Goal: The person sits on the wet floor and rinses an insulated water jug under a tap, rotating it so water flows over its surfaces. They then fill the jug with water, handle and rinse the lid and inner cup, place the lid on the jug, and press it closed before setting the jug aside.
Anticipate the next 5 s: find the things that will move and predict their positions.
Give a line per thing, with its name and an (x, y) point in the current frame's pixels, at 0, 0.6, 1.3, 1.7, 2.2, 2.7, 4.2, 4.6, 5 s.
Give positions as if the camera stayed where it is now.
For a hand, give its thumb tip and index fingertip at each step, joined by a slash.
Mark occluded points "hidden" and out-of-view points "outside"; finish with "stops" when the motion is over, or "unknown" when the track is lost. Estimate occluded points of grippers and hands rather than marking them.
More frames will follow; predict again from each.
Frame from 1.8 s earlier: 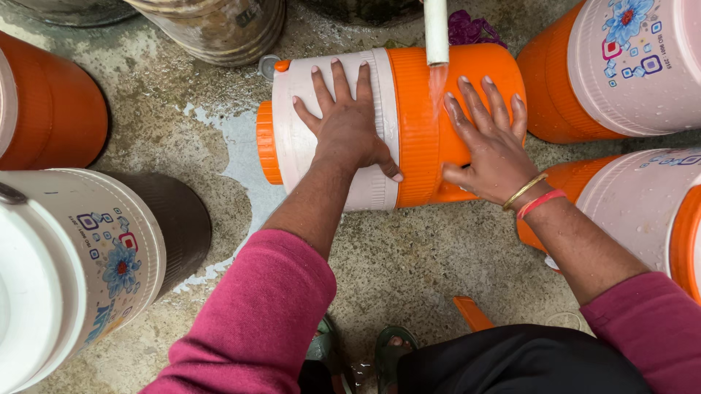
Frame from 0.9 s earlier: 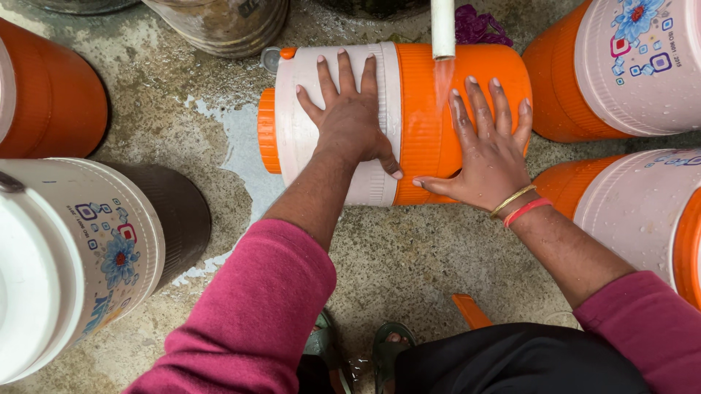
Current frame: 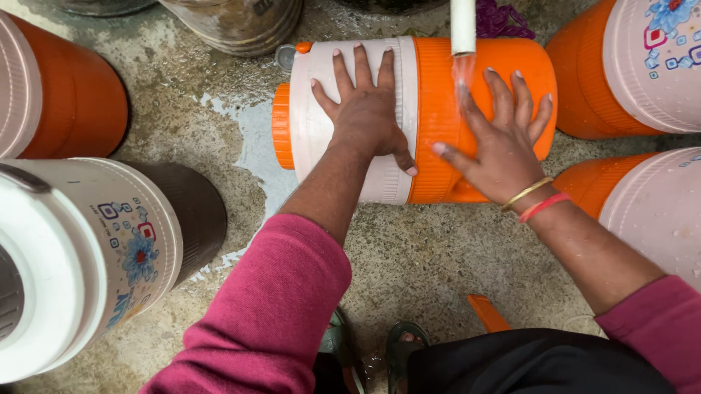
orange and white insulated water jug: (416, 119) (418, 118) (418, 102) (417, 107) (426, 103) (427, 106) (425, 119) (424, 115) (419, 116)
left hand: (407, 176)/(385, 50) (408, 173)/(381, 49) (408, 141)/(377, 23) (409, 148)/(378, 27) (423, 140)/(392, 20) (423, 142)/(398, 23) (411, 168)/(404, 41) (413, 160)/(405, 32) (405, 161)/(405, 55)
right hand: (433, 151)/(458, 90) (431, 107)/(449, 62) (409, 184)/(429, 111) (427, 155)/(454, 87) (447, 132)/(476, 52) (446, 137)/(483, 59) (439, 103)/(438, 49) (434, 206)/(447, 159) (486, 191)/(543, 162)

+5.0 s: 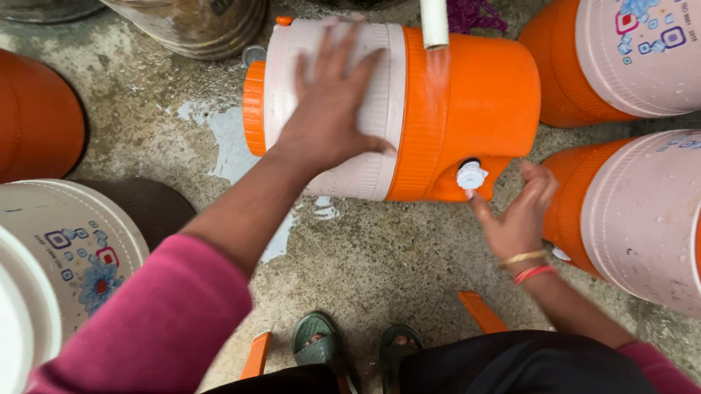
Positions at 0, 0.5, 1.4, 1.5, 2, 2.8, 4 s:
orange and white insulated water jug: (396, 114) (390, 103) (387, 132) (387, 128) (388, 128) (387, 130) (389, 121)
left hand: (385, 161)/(378, 51) (312, 140)/(255, 121) (343, 145)/(353, 71) (348, 140)/(354, 58) (339, 157)/(357, 59) (341, 149)/(364, 66) (341, 136)/(361, 47)
right hand: (470, 187)/(524, 154) (469, 157)/(505, 110) (400, 106)/(439, 52) (385, 143)/(418, 74) (406, 149)/(432, 77) (433, 173)/(436, 99) (401, 173)/(400, 119)

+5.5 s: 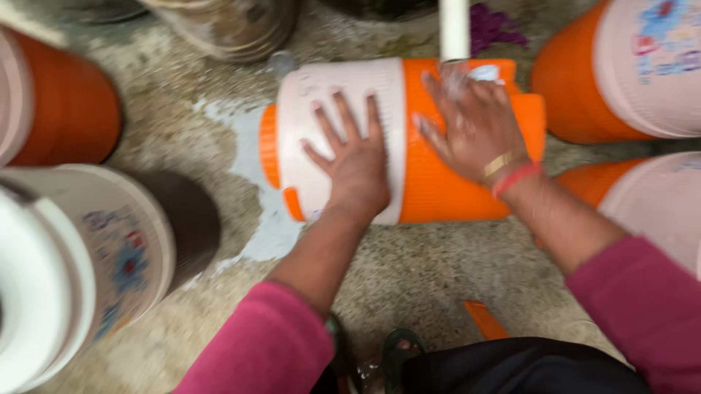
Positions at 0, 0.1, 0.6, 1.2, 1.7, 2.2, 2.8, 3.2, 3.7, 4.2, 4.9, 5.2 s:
orange and white insulated water jug: (403, 142) (402, 144) (373, 160) (336, 185) (324, 158) (328, 164) (325, 181) (331, 164) (342, 170) (384, 197) (394, 209) (395, 222)
left hand: (360, 180)/(366, 96) (357, 186)/(365, 100) (432, 184)/(375, 120) (401, 197)/(360, 140) (360, 156)/(328, 119) (365, 167)/(330, 130) (399, 229)/(382, 175) (355, 115)/(297, 74) (387, 140)/(322, 79) (429, 245)/(439, 178) (426, 214)/(345, 182) (434, 235)/(355, 200)
right hand: (407, 116)/(418, 61) (440, 148)/(456, 94) (477, 144)/(490, 115) (368, 73)/(372, 86) (426, 181)/(422, 143) (434, 73)/(367, 96) (405, 117)/(421, 126) (383, 102)/(394, 108) (448, 70)/(411, 87) (472, 103)/(502, 124) (465, 105)/(474, 95) (465, 117)/(472, 108)

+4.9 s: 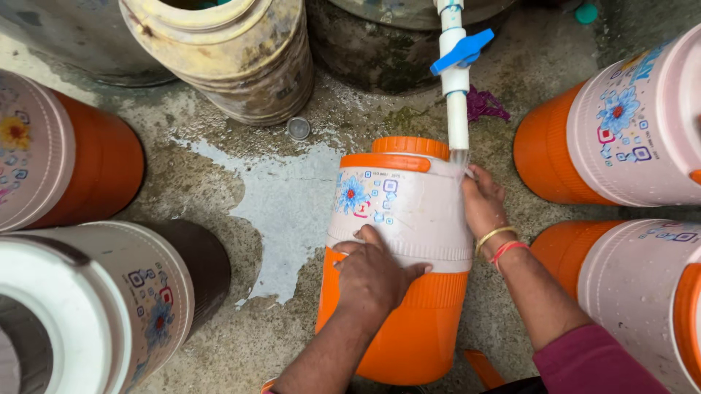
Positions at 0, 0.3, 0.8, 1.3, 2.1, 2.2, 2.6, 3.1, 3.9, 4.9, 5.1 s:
orange and white insulated water jug: (399, 260) (399, 273) (404, 273) (363, 262) (366, 260) (368, 261) (369, 263) (351, 257) (384, 265) (394, 255) (399, 258)
left hand: (429, 267)/(353, 234) (437, 288)/(363, 252) (447, 287)/(374, 250) (420, 252)/(355, 190) (413, 254)/(354, 192) (416, 254)/(360, 192) (419, 256)/(360, 194) (384, 247)/(330, 182) (455, 271)/(414, 208) (449, 269)/(425, 217) (359, 220)/(317, 202)
right hand: (461, 170)/(467, 160) (461, 180)/(465, 170) (475, 185)/(469, 180) (401, 194)/(438, 172) (453, 202)/(435, 180) (448, 201)/(430, 180) (438, 194)/(419, 181) (452, 214)/(435, 199) (449, 163)/(474, 185) (512, 203)/(507, 196) (471, 173)/(475, 169)

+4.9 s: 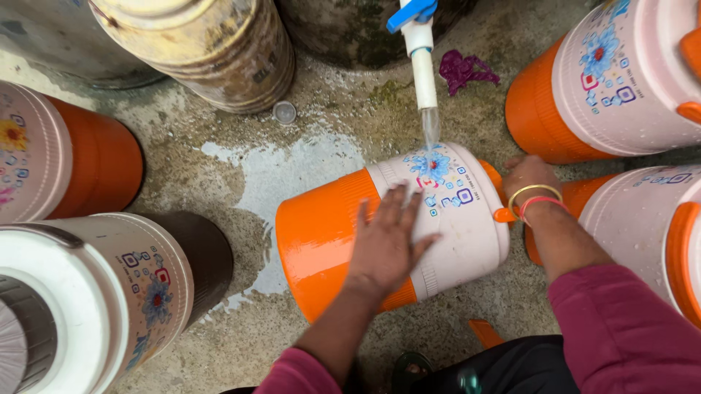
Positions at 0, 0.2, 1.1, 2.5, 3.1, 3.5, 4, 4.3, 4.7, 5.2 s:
orange and white insulated water jug: (389, 230) (393, 231) (344, 219) (366, 238) (363, 226) (363, 221) (362, 216) (363, 214) (358, 222) (371, 238)
left hand: (440, 237)/(415, 188) (350, 197)/(309, 184) (361, 188)/(329, 156) (429, 257)/(401, 202) (421, 220)/(389, 173) (414, 205)/(382, 164) (411, 205)/(379, 163) (408, 201)/(376, 162) (410, 208)/(377, 168) (428, 253)/(399, 205)
right hand: (506, 167)/(501, 161) (459, 140)/(465, 136) (394, 199)/(401, 140) (398, 152)/(411, 143) (415, 159)/(416, 140) (463, 194)/(458, 175) (478, 229)/(473, 214) (479, 247)/(472, 232) (454, 194)/(455, 170) (365, 145)/(376, 157)

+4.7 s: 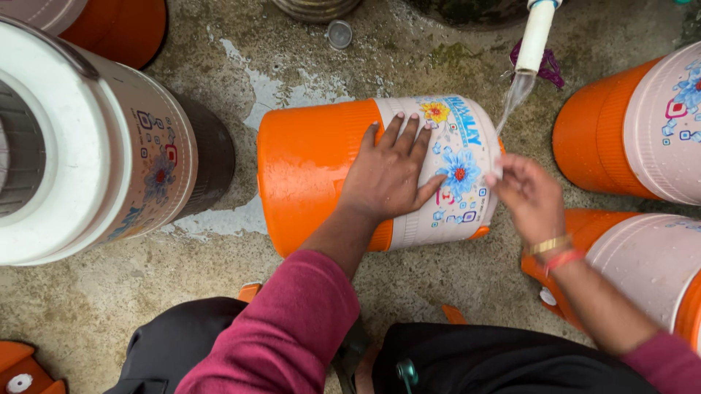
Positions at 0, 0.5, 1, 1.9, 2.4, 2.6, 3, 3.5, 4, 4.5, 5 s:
orange and white insulated water jug: (380, 175) (388, 195) (386, 190) (388, 177) (388, 176) (386, 178) (385, 173) (381, 187) (378, 193) (368, 193) (357, 195)
left hand: (442, 178)/(422, 127) (443, 227)/(432, 171) (439, 226)/(436, 175) (439, 208)/(442, 168) (442, 211)/(443, 167) (437, 220)/(440, 177) (439, 208)/(440, 164) (435, 220)/(435, 177) (431, 208)/(417, 157) (414, 186)/(377, 138) (339, 131)/(306, 127)
right hand: (488, 179)/(495, 157) (419, 98)/(418, 118) (431, 141)/(436, 117) (445, 124)/(465, 116) (451, 120)/(457, 108) (446, 141)/(460, 112) (441, 115)/(450, 106) (442, 187)/(464, 141) (495, 158)/(484, 184) (468, 139)/(455, 139) (458, 128)/(448, 128)

